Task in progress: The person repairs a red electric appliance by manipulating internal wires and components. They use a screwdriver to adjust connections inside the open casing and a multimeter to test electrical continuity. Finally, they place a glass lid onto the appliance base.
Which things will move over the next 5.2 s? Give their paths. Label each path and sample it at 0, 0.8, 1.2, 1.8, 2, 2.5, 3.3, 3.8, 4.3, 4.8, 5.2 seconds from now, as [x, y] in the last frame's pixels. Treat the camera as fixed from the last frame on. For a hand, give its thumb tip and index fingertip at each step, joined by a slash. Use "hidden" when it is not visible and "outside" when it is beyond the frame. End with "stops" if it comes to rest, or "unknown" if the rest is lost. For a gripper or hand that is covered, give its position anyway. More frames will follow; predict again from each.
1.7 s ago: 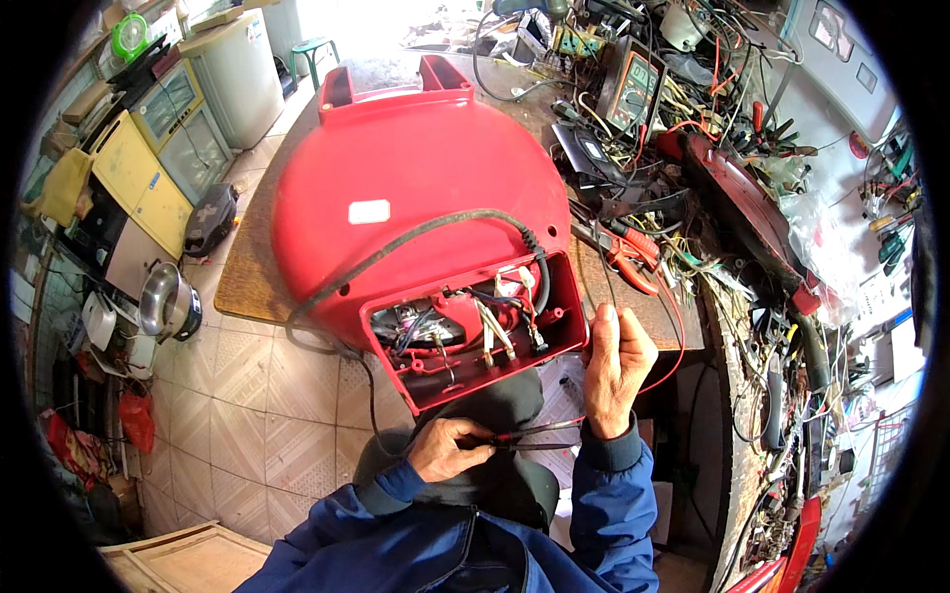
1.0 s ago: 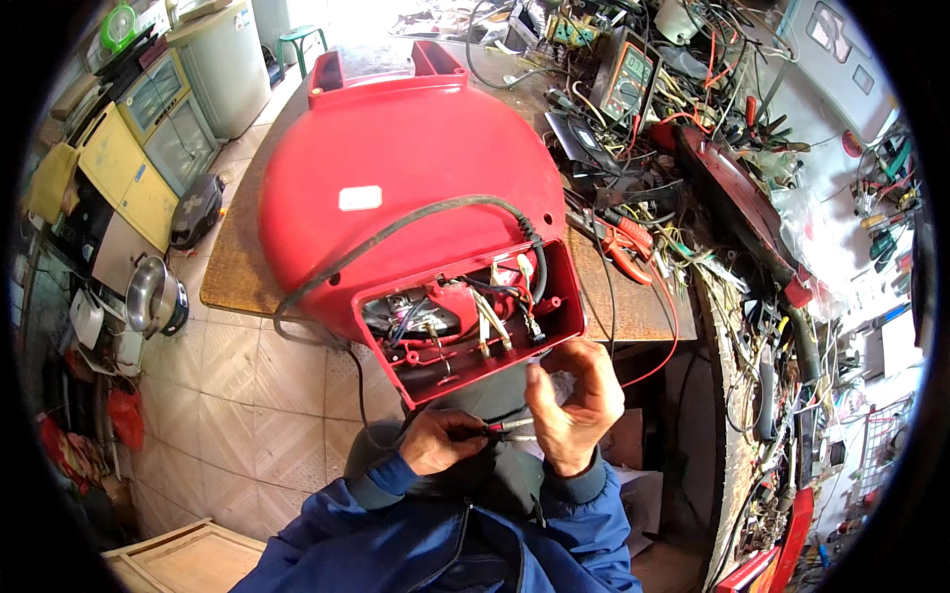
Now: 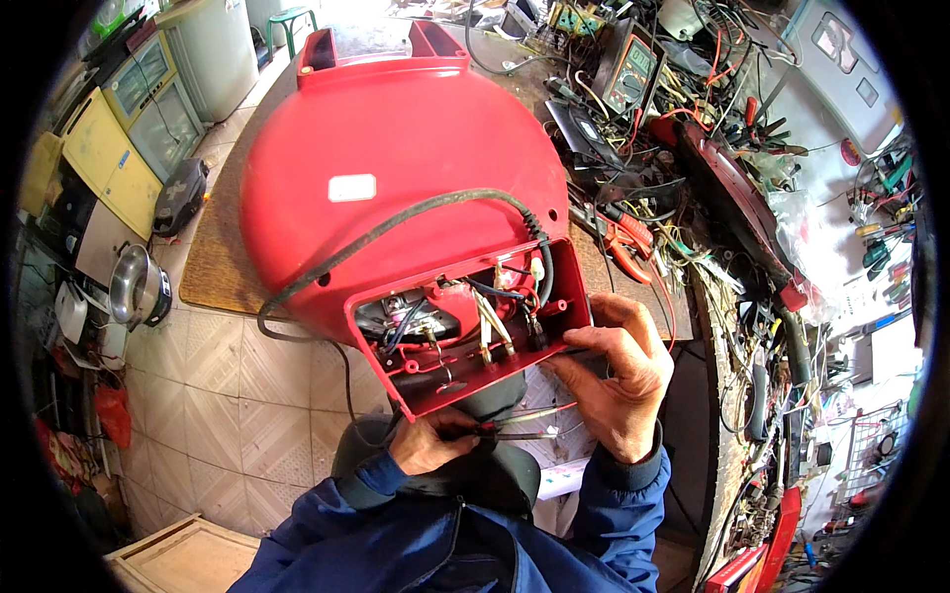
right hand: [549, 359]/[574, 331] [547, 365]/[561, 322] [535, 368]/[538, 322] [543, 374]/[565, 326] [538, 371]/[564, 324] [537, 365]/[588, 291] [526, 358]/[558, 346] [528, 363]/[550, 348] [540, 357]/[592, 328] [543, 358]/[566, 332] [537, 375]/[589, 354]

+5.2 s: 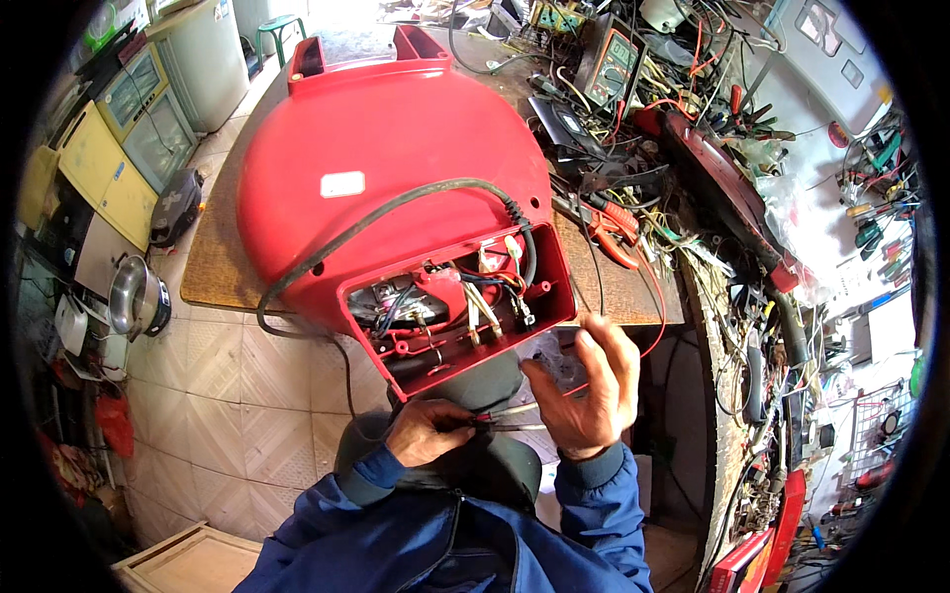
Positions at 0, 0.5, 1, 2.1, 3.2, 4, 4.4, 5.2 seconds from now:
red electric cooker with open casing: [401, 205] [401, 205] [401, 205] [401, 205] [401, 205] [401, 205] [401, 205] [390, 189]
black power plug with cord: [453, 424] [450, 422] [452, 422] [467, 415] [459, 430] [387, 420] [304, 405] [283, 360]
pair of multimeter test probes: [508, 420] [513, 418] [516, 418] [516, 412] [507, 429] [579, 402] [555, 432] hidden
left hand: [470, 435]/[470, 421] [467, 433]/[471, 415] [466, 434]/[472, 415] [468, 431]/[468, 417] [458, 440]/[461, 422] [397, 439]/[394, 408] [339, 428]/[321, 395] [296, 363]/[327, 325]
right hand: [527, 361]/[576, 337] [470, 433]/[484, 430] [464, 435]/[475, 431] [483, 451]/[488, 409] [493, 431]/[484, 421] [569, 402]/[566, 417] [549, 430]/[561, 426] [515, 344]/[592, 279]

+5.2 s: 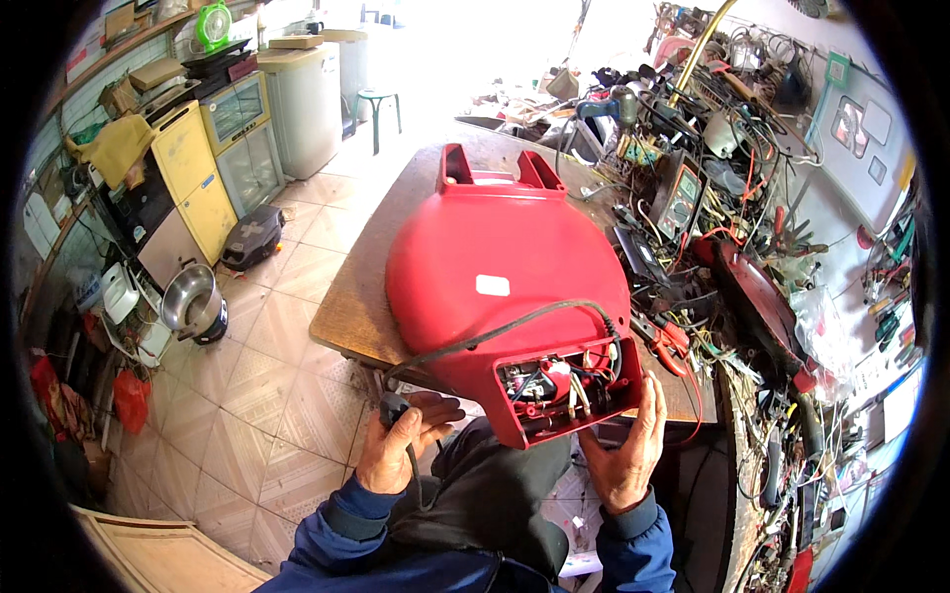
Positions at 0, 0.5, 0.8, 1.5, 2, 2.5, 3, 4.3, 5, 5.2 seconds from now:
black power plug with cord: [393, 409] [401, 412] [399, 407] [372, 389] [372, 391] stops
left hand: [412, 414]/[434, 390] [425, 417]/[439, 381] [421, 411]/[436, 379] [390, 396]/[400, 368] [392, 398]/[398, 372] [393, 398]/[400, 369] [397, 397]/[404, 368] stops
right hand: [584, 426]/[653, 378] [574, 423]/[643, 379] [574, 420]/[642, 379] [550, 430]/[616, 391] [553, 431]/[614, 393] [556, 430]/[615, 394] [560, 431]/[617, 394] [566, 432]/[622, 395] stops

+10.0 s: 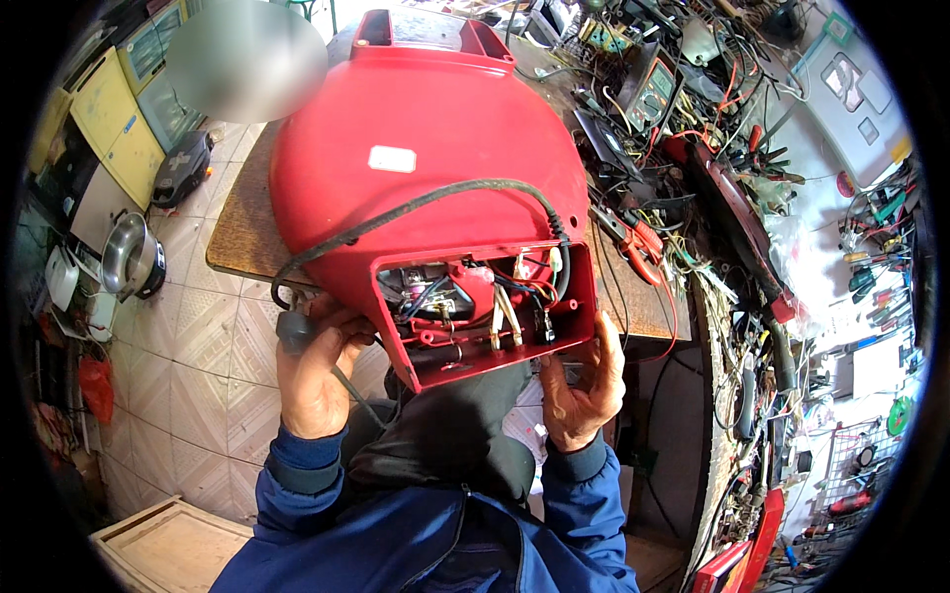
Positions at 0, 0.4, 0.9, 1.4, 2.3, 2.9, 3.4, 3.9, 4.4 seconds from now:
black power plug with cord: [295, 331] [297, 331] [297, 332] [297, 331] [298, 332] [371, 382] [460, 438] [465, 437] [468, 435]
left hand: [328, 332]/[333, 290] [329, 333]/[334, 291] [328, 333]/[337, 290] [331, 338]/[335, 292] [330, 333]/[340, 291] [406, 391]/[413, 385] [478, 466]/[465, 458] [487, 457]/[465, 448] [489, 457]/[468, 447]
right hand: [542, 351]/[597, 311] [541, 351]/[600, 311] [538, 352]/[604, 311] [538, 352]/[605, 310] [539, 352]/[605, 310] [538, 361]/[618, 321] [437, 365]/[439, 350] [425, 360]/[424, 350] [428, 363]/[428, 349]

